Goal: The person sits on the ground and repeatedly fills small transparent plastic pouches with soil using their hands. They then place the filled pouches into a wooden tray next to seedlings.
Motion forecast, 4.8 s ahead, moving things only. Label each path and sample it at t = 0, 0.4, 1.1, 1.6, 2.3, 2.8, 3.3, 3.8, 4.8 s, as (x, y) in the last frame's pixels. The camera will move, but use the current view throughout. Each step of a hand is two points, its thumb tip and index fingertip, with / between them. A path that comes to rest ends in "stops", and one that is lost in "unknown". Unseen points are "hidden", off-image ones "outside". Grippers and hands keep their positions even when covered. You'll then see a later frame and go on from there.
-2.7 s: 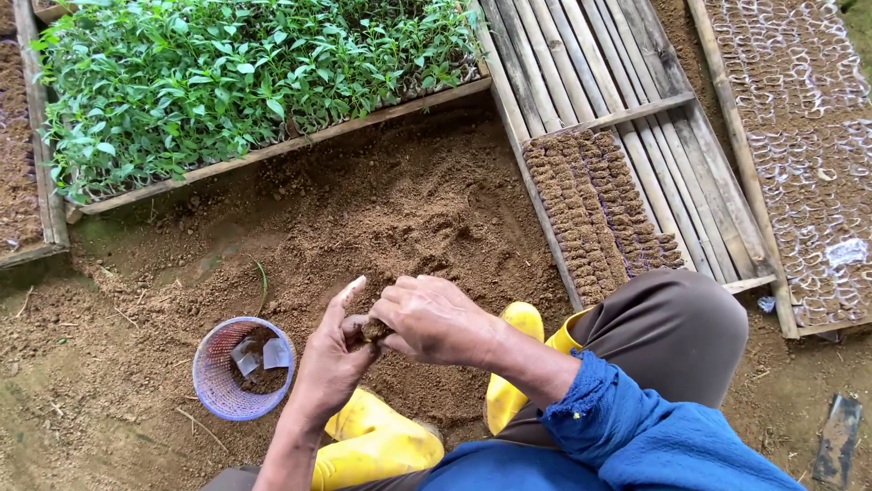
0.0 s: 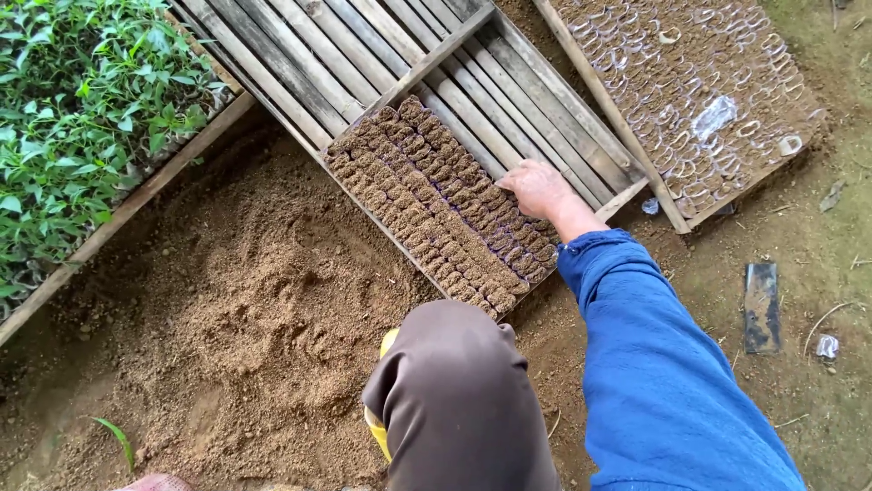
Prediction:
soil-filled plastic pouch: (515, 198) (499, 204) hidden hidden hidden hidden hidden (403, 278) (403, 278)
small transparent plastic pouch: hidden hidden hidden hidden hidden hidden outside outside (139, 475)
right hand: (524, 199)/(503, 185) (514, 212)/(491, 190) (324, 237)/(277, 197) (270, 377)/(230, 344) (274, 363)/(245, 329) (267, 375)/(247, 335) (249, 392)/(228, 353) (173, 476)/(184, 452) (252, 412)/(257, 412)

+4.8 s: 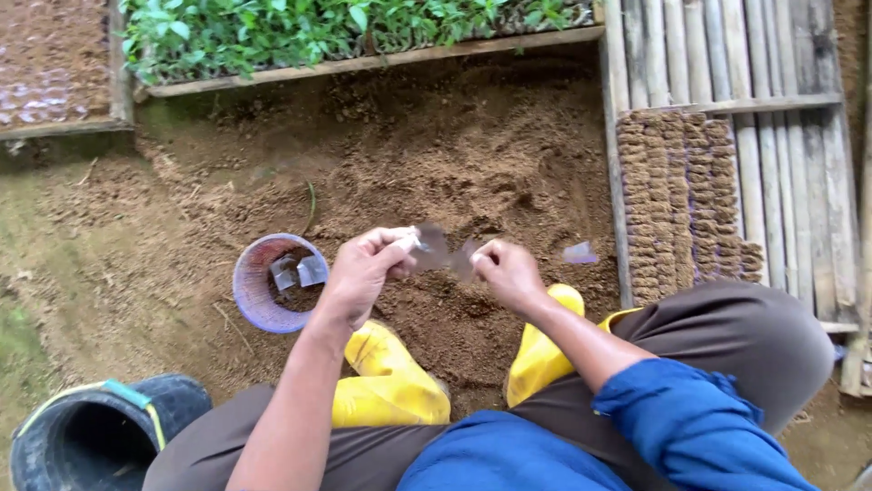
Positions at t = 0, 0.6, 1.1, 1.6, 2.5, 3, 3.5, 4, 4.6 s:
small transparent plastic pouch: (431, 245) (415, 265) (435, 277) (436, 279) (444, 271) (445, 275) (444, 285) (446, 271) (439, 268)
small transparent plastic pouch: (466, 258) (547, 241) stops
left hand: (408, 243)/(411, 238) (401, 269)/(402, 265) (428, 276)/(427, 272) (430, 272)/(431, 271) (437, 268)/(439, 268) (437, 267)/(438, 268) (437, 264)/(443, 283) (435, 256)/(442, 276) (427, 247)/(442, 269)
right hand: (476, 261)/(473, 264) (546, 206)/(540, 200) (438, 270)/(439, 270) (437, 273)/(438, 262) (440, 248)/(442, 250) (439, 255)/(442, 255) (439, 248)/(447, 271) (446, 236)/(452, 270) (445, 236)/(450, 276)

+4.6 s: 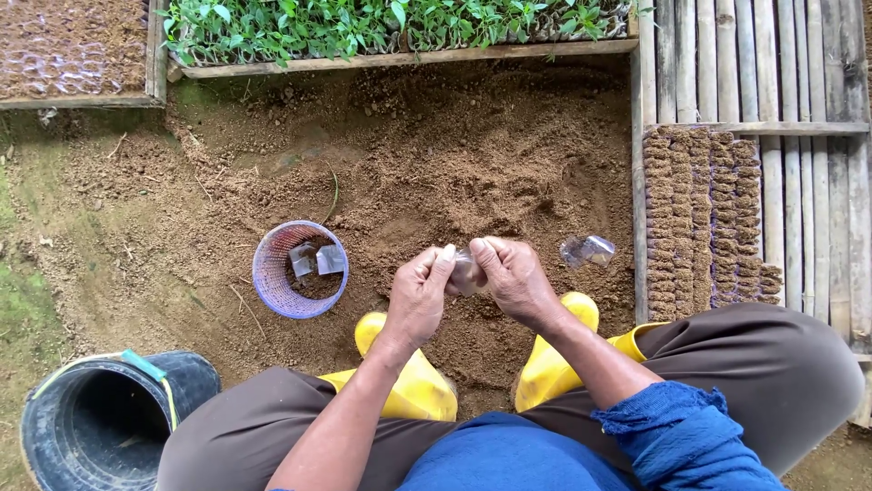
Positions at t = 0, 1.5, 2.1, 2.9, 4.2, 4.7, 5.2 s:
small transparent plastic pouch: (465, 271) (470, 264) (475, 259) (473, 253) (415, 215) (392, 215) (420, 203)
left hand: (454, 248)/(467, 272) (465, 255)/(462, 250) (464, 260)/(465, 257) (452, 247)/(461, 250) (418, 252)/(420, 219) (410, 263)/(396, 227) (429, 259)/(421, 212)
right hand: (474, 239)/(475, 280) (468, 247)/(467, 262) (471, 246)/(468, 251) (482, 238)/(481, 249) (508, 226)/(512, 213) (480, 215)/(515, 194) (451, 250)/(449, 229)

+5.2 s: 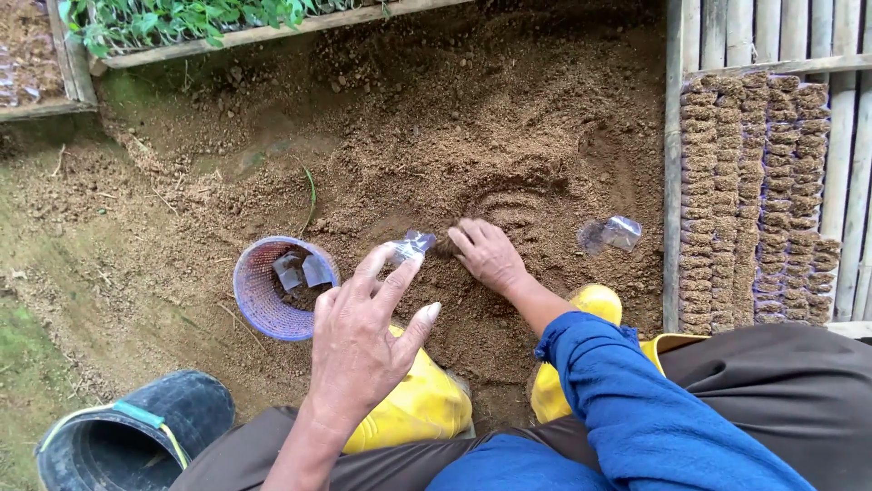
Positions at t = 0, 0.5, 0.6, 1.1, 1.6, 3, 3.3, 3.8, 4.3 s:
small transparent plastic pouch: (413, 247) (421, 267) (425, 269) (441, 277) (450, 279) (428, 263) (425, 272) (412, 285) (418, 290)
left hand: (432, 313)/(415, 257) (441, 312)/(430, 276) (445, 315)/(432, 278) (463, 319)/(448, 285) (468, 323)/(453, 286) (409, 301)/(407, 256) (442, 297)/(416, 244) (438, 295)/(426, 256) (449, 306)/(438, 263)
right hand: (458, 249)/(454, 226) (469, 203)/(462, 225) (473, 188)/(462, 216) (431, 210)/(438, 258) (422, 244)/(444, 284) (442, 270)/(425, 259) (430, 294)/(419, 272) (425, 303)/(396, 286) (425, 292)/(421, 298)

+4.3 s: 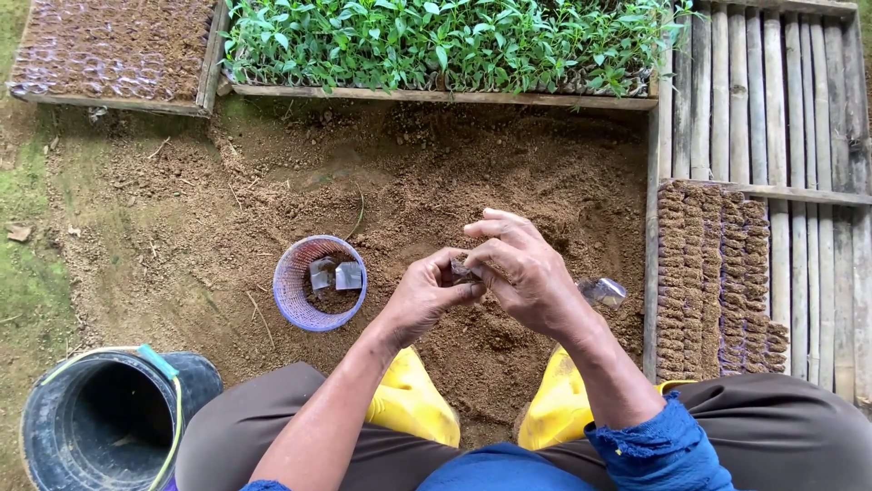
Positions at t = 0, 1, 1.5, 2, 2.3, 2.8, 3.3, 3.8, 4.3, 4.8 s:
left hand: (484, 291)/(480, 258) (478, 287)/(478, 255) (479, 287)/(483, 263) (479, 288)/(481, 265) (479, 290)/(483, 266) (478, 292)/(480, 263) (474, 297)/(482, 270) (475, 296)/(478, 264) (469, 282)/(470, 243) (472, 282)/(473, 247)
right hand: (474, 268)/(471, 271) (480, 263)/(485, 262) (501, 253)/(482, 255) (530, 255)/(485, 260) (522, 260)/(483, 264) (529, 257)/(487, 264) (518, 263)/(472, 275) (521, 258)/(482, 275) (495, 276)/(486, 259) (454, 296)/(465, 287)

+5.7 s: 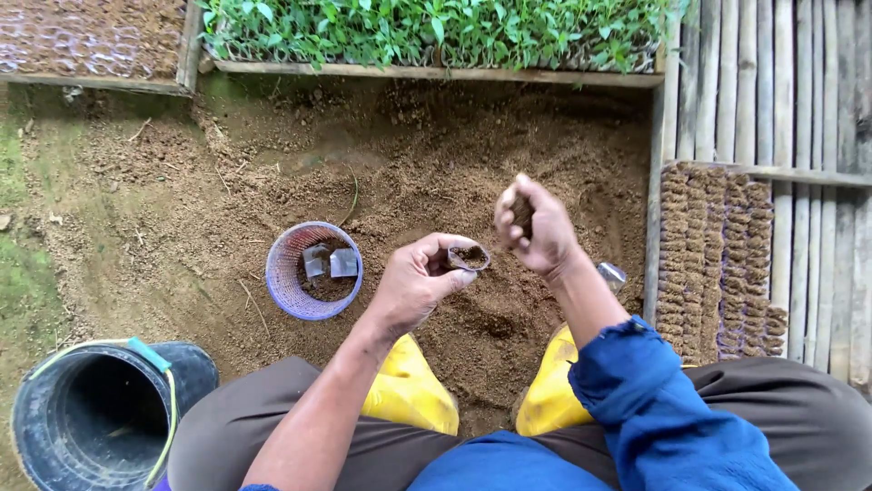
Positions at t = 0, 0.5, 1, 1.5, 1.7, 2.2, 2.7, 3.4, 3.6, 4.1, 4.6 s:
small transparent plastic pouch: (467, 258) (478, 263) (483, 270) (489, 277) (491, 277) (490, 277) (489, 278) (474, 260) (474, 261) (477, 271) (491, 282)
left hand: (475, 279)/(472, 243) (470, 259)/(478, 249) (472, 302)/(489, 259) (489, 299)/(493, 264) (491, 299)/(494, 267) (491, 300)/(492, 266) (491, 301)/(494, 268) (483, 284)/(479, 250) (482, 284)/(478, 252) (488, 289)/(484, 256) (496, 304)/(495, 270)
right hand: (520, 176)/(509, 202) (541, 175)/(529, 211) (540, 180)/(526, 219) (524, 194)/(521, 241) (521, 197)/(520, 245) (523, 196)/(513, 241) (523, 200)/(518, 252) (492, 255)/(488, 270) (488, 255)/(483, 271) (478, 256)/(487, 282) (518, 198)/(524, 261)

